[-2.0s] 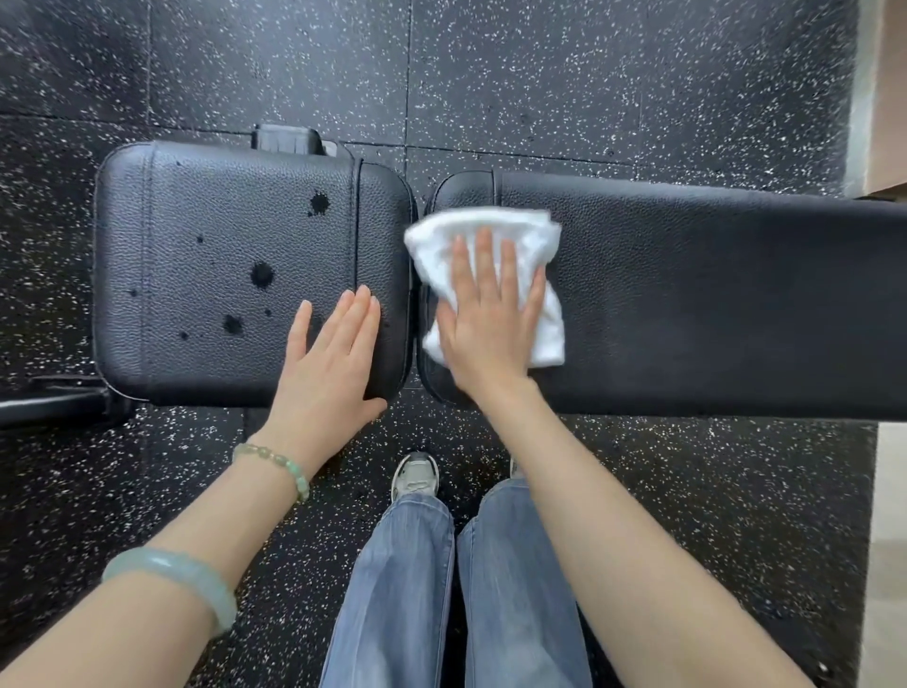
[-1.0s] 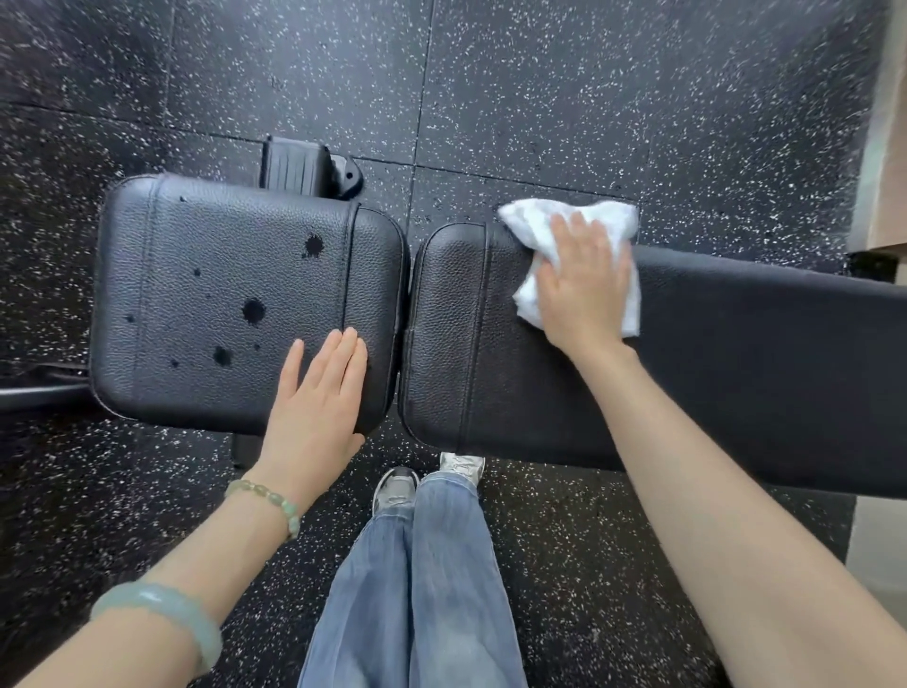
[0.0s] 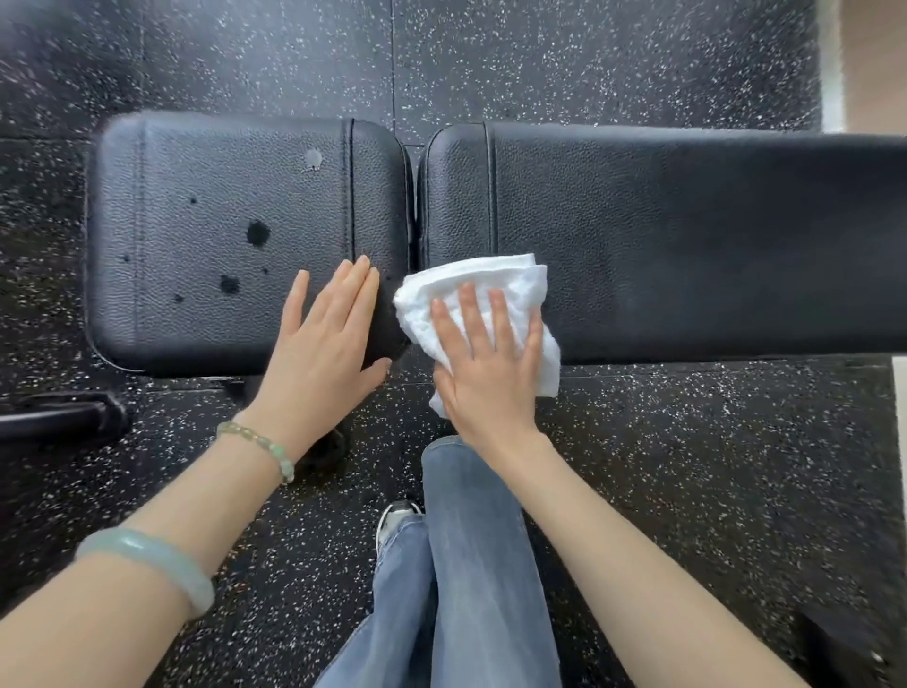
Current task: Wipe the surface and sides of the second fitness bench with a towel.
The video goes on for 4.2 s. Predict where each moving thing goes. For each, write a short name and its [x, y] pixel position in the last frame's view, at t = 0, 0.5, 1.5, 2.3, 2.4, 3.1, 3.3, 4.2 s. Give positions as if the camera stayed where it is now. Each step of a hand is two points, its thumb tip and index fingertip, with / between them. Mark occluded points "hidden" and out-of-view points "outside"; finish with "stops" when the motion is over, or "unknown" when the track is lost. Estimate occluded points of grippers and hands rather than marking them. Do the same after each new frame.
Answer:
white towel: [479, 326] [511, 317] [477, 175] [373, 230] [351, 178] [346, 171] [341, 181] [355, 275]
left hand: [373, 366]/[362, 273] [402, 381]/[400, 312] [370, 360]/[346, 265] [298, 275]/[265, 219] [272, 258]/[241, 207] [228, 250]/[231, 190] [228, 248]/[232, 188] [233, 242]/[229, 177]
right hand: [436, 362]/[442, 306] [476, 352]/[476, 295] [436, 185]/[444, 133] [338, 261]/[335, 202] [307, 208]/[308, 148] [302, 189]/[316, 132] [296, 207]/[316, 146] [314, 307]/[329, 247]

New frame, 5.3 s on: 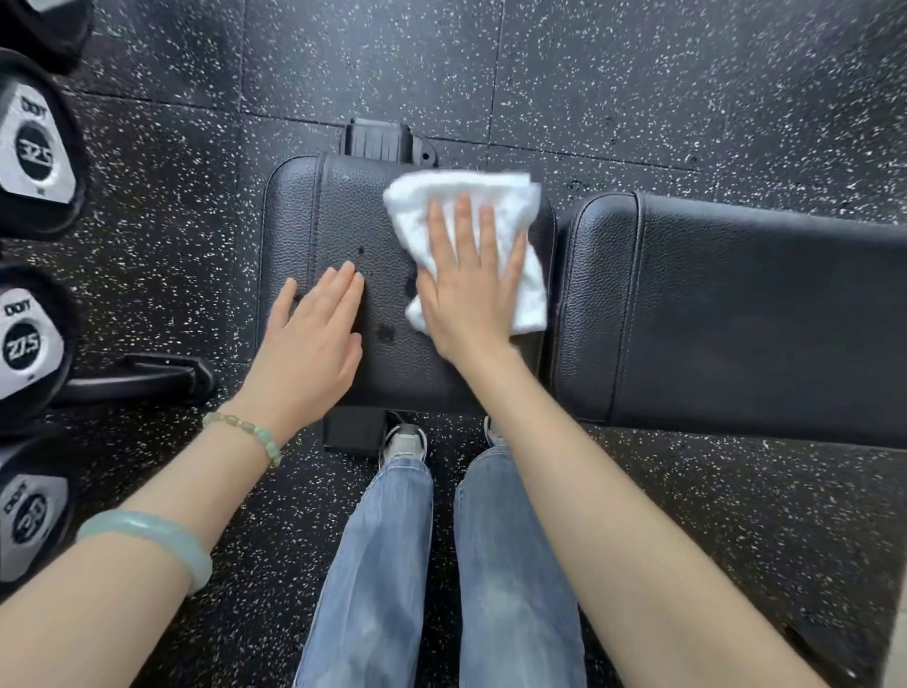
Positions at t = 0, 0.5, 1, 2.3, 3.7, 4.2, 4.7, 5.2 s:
white towel: [468, 248] [421, 214] [435, 276] [419, 266] [335, 203] [435, 316] [347, 348] [287, 342]
left hand: [350, 333]/[352, 279] [323, 335]/[350, 289] [327, 338]/[352, 290] [353, 405]/[331, 356] [365, 429]/[346, 384] [374, 437]/[351, 391] [334, 481]/[307, 438] [327, 467]/[282, 420]
right hand: [421, 268]/[440, 208] [378, 231]/[388, 169] [393, 299]/[401, 243] [414, 312]/[372, 272] [328, 246]/[295, 201] [439, 357]/[393, 318] [369, 400]/[317, 373] [281, 403]/[240, 366]

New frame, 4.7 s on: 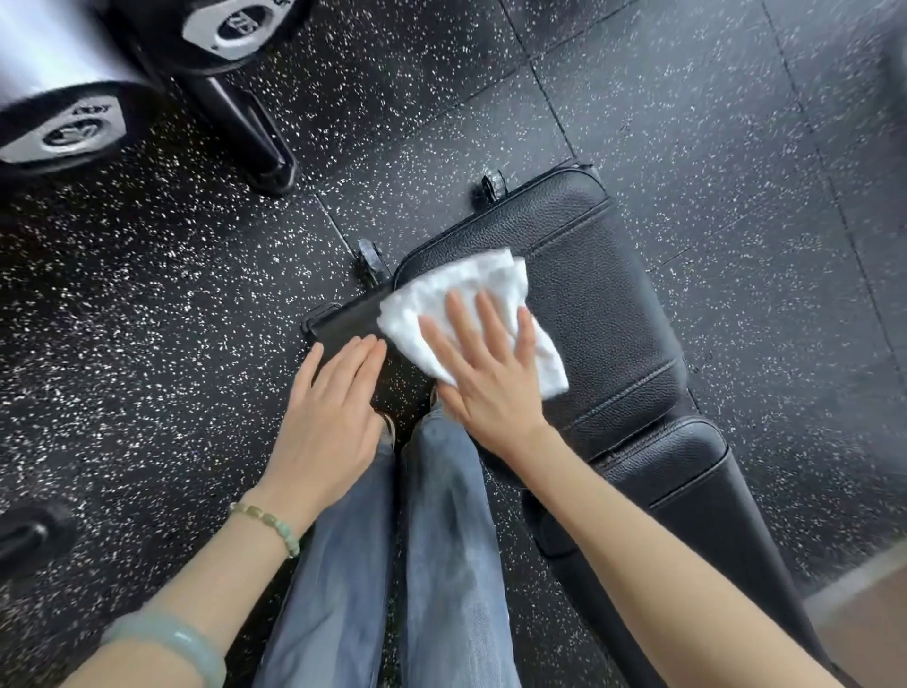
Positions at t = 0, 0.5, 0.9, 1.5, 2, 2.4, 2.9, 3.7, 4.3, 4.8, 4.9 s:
white towel: [472, 325] [442, 273] [654, 328] [666, 339] [638, 276] [625, 245] [629, 243] [548, 192] [477, 229] [447, 250] [456, 246]
left hand: [368, 403]/[373, 347] [377, 389]/[382, 321] [501, 325]/[508, 265] [568, 293]/[545, 232] [560, 282]/[545, 231] [558, 287]/[547, 236] [495, 309]/[477, 259] [467, 367]/[443, 316] [470, 377]/[444, 331] [467, 389]/[440, 344] [472, 395]/[443, 348]
right hand: [441, 372]/[433, 315] [390, 306]/[392, 247] [621, 334]/[640, 290] [656, 332]/[650, 305] [631, 264]/[623, 239] [615, 224]/[611, 199] [636, 224]/[616, 233] [504, 188]/[518, 196] [435, 241]/[434, 226] [408, 282]/[400, 252] [425, 266]/[416, 238]

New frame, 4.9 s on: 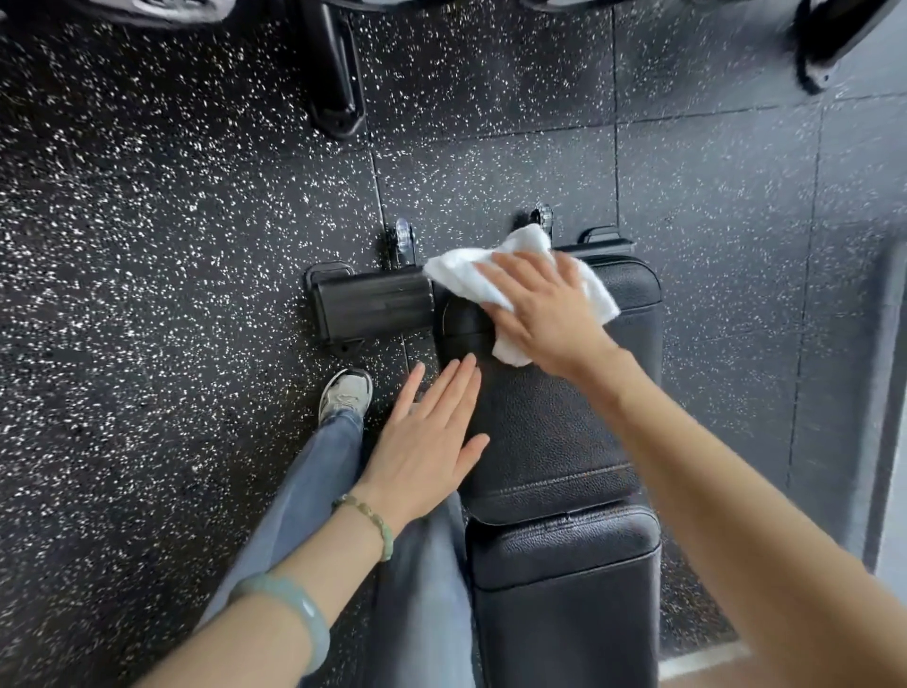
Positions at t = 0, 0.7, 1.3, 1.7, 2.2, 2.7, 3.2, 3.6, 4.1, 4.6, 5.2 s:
white towel: [520, 289] [473, 298] [465, 356] [470, 403] [469, 413] [469, 424] [507, 529] [589, 522] [590, 545] [487, 505] [487, 564]
left hand: [481, 429]/[466, 373] [497, 466]/[468, 414] [508, 525]/[483, 467] [503, 565]/[484, 504] [498, 623]/[486, 559] [502, 627]/[487, 566] [499, 619]/[480, 566] [501, 621]/[481, 567] [505, 629]/[483, 574] [510, 653]/[488, 598] outside/[501, 635]
right hand: [488, 298]/[482, 263] [428, 315]/[438, 295] [463, 416]/[451, 392] [445, 460]/[449, 440] [434, 471]/[448, 438] [441, 475]/[440, 440] [493, 571]/[484, 529] [575, 554]/[568, 516] [571, 564]/[571, 524] [480, 558]/[469, 510] [473, 615]/[471, 572]

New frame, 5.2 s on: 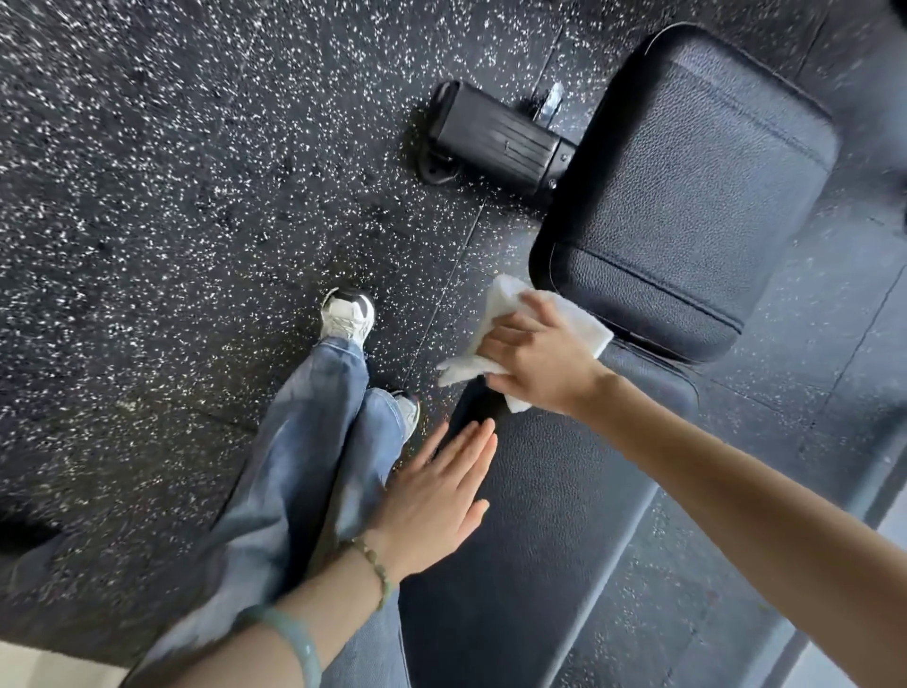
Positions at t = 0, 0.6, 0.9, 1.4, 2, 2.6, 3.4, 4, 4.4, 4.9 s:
white towel: [524, 338] [509, 356] [483, 420] [494, 401] [485, 412] [460, 466] [382, 628] [379, 631] [367, 654] outside
left hand: [481, 495]/[482, 436] [447, 568]/[449, 510] [433, 587]/[440, 524] [403, 655]/[413, 583] [382, 682]/[394, 605] outside/[373, 660] outside outside outside outside
right hand: [486, 374]/[491, 353] [457, 404]/[463, 379] [430, 467]/[448, 452] [431, 426]/[459, 410] [425, 435]/[459, 421] [407, 487]/[432, 468] [332, 662]/[358, 632] [325, 660]/[361, 634] [327, 678]/[354, 645] outside

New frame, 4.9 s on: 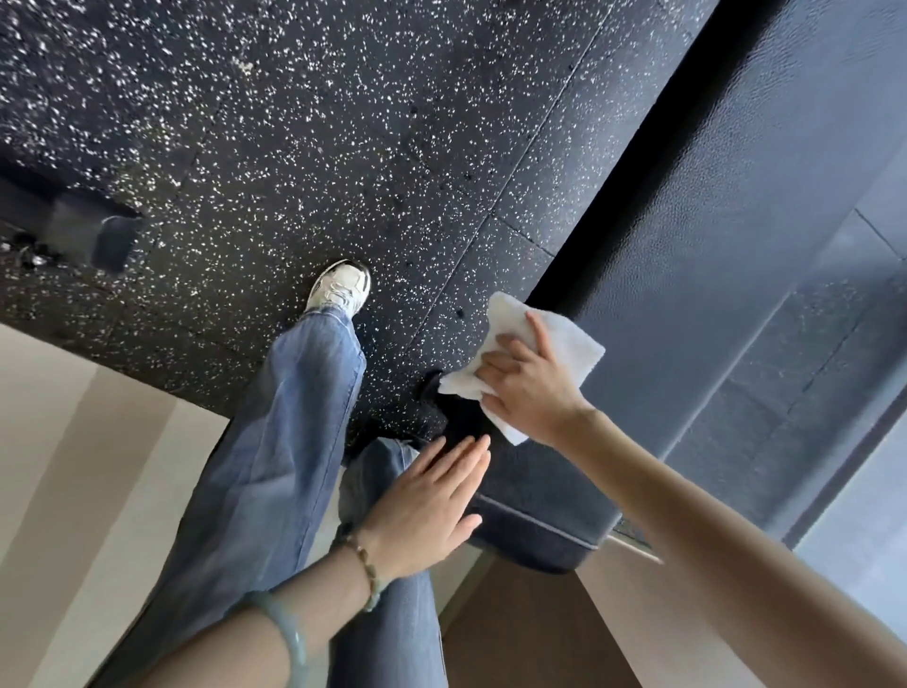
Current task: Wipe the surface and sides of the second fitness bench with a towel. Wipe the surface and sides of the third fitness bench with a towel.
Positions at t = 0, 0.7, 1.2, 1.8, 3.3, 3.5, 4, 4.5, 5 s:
white towel: [524, 360] [500, 391] [475, 428] [454, 456] outside outside hidden hidden hidden
left hand: [479, 510]/[479, 452] [469, 574]/[456, 513] [463, 578]/[456, 515] [483, 594]/[469, 538] outside unknown
right hand: [488, 395]/[493, 386] [461, 416]/[457, 386] [444, 471]/[448, 442] [430, 487]/[426, 459] outside unknown

